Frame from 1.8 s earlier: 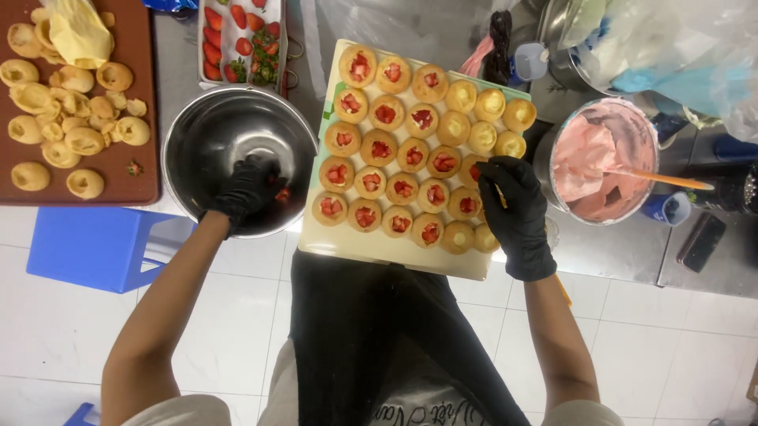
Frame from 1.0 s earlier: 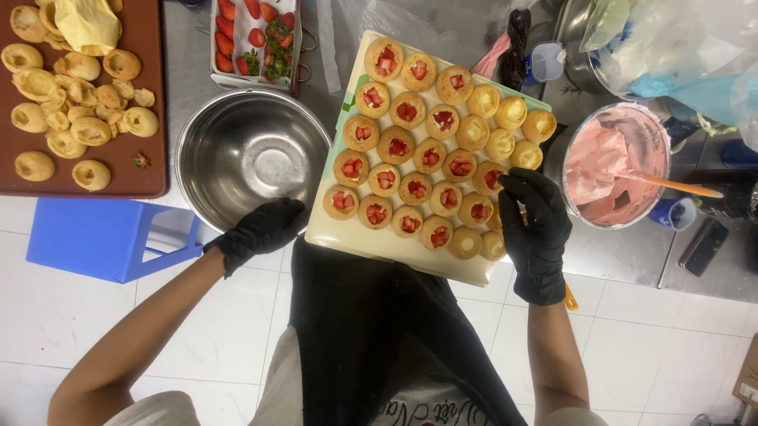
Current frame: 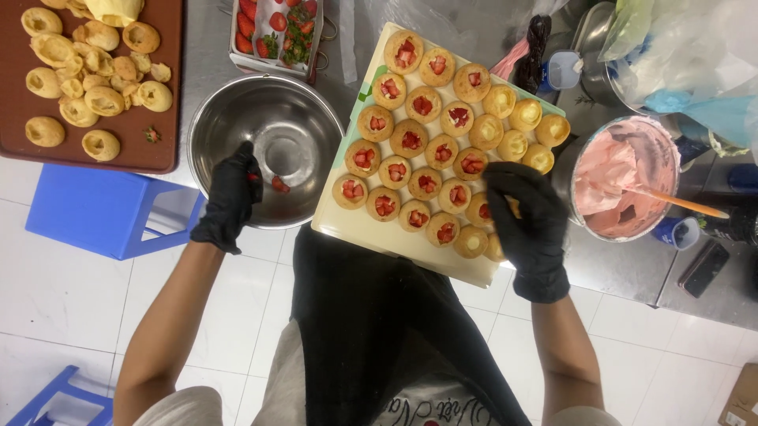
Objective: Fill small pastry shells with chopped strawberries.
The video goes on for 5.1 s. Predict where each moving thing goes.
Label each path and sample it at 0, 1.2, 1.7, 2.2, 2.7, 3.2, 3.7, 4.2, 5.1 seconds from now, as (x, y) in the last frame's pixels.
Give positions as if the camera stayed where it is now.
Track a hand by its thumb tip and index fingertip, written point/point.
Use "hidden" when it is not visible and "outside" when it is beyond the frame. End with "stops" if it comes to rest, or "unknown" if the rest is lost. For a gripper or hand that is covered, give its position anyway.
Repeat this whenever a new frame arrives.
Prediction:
handful of chopped strawberries: (255, 178) (218, 213) (233, 197) (423, 206) (454, 210) (466, 216) (472, 223) (463, 216) (456, 215)
small strawberry piece: (280, 185) hidden (304, 198) (492, 249) (463, 237) stops
left hand: (257, 153)/(264, 171) (188, 198)/(195, 195) (200, 174)/(211, 175) (418, 164)/(434, 175) (453, 171)/(470, 183) (461, 182)/(488, 189) (474, 197)/(493, 204) (458, 181)/(477, 191) (450, 179)/(461, 190)
right hand: (491, 195)/(489, 180) (261, 222)/(274, 218) (303, 216)/(298, 204) (494, 259)/(496, 237) (496, 270)/(498, 237) (498, 259)/(510, 239) (488, 260)/(499, 243) (480, 262)/(488, 243) (475, 252)/(478, 233)

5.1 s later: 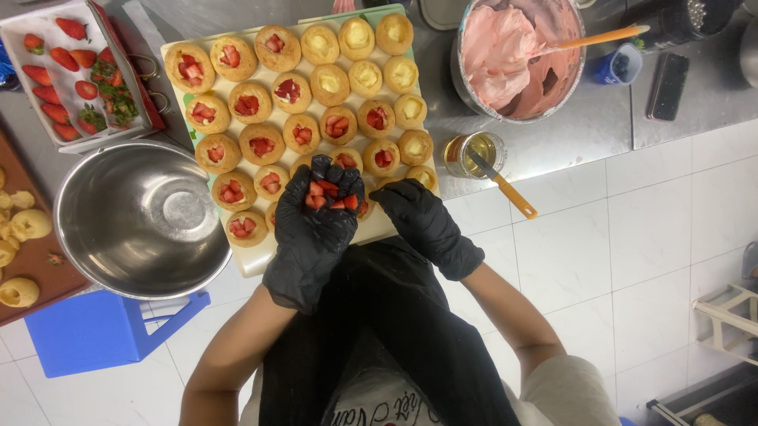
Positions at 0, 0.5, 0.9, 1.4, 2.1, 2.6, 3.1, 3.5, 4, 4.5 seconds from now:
handful of chopped strawberries: (328, 196) (341, 148) (306, 65) (313, 72) (265, 67) (269, 69) (286, 73) (299, 76) (276, 69) hidden
left hand: (301, 167)/(315, 172) (312, 121)/(338, 101) (286, 31)/(300, 11) (298, 46)/(291, 15) (240, 42)/(245, 20) (228, 47)/(247, 18) (247, 42)/(287, 20) (242, 43)/(278, 15) (216, 39)/(248, 8) (274, 23)/outside
right hand: (388, 209)/(376, 192) (361, 173)/(363, 118) (318, 70)/(309, 42) (326, 93)/(306, 51) (331, 92)/(315, 76) (324, 87)/(299, 71) (308, 92)/(290, 61) (329, 77)/(314, 63) (316, 79)/(301, 60) (329, 73)/(313, 39)

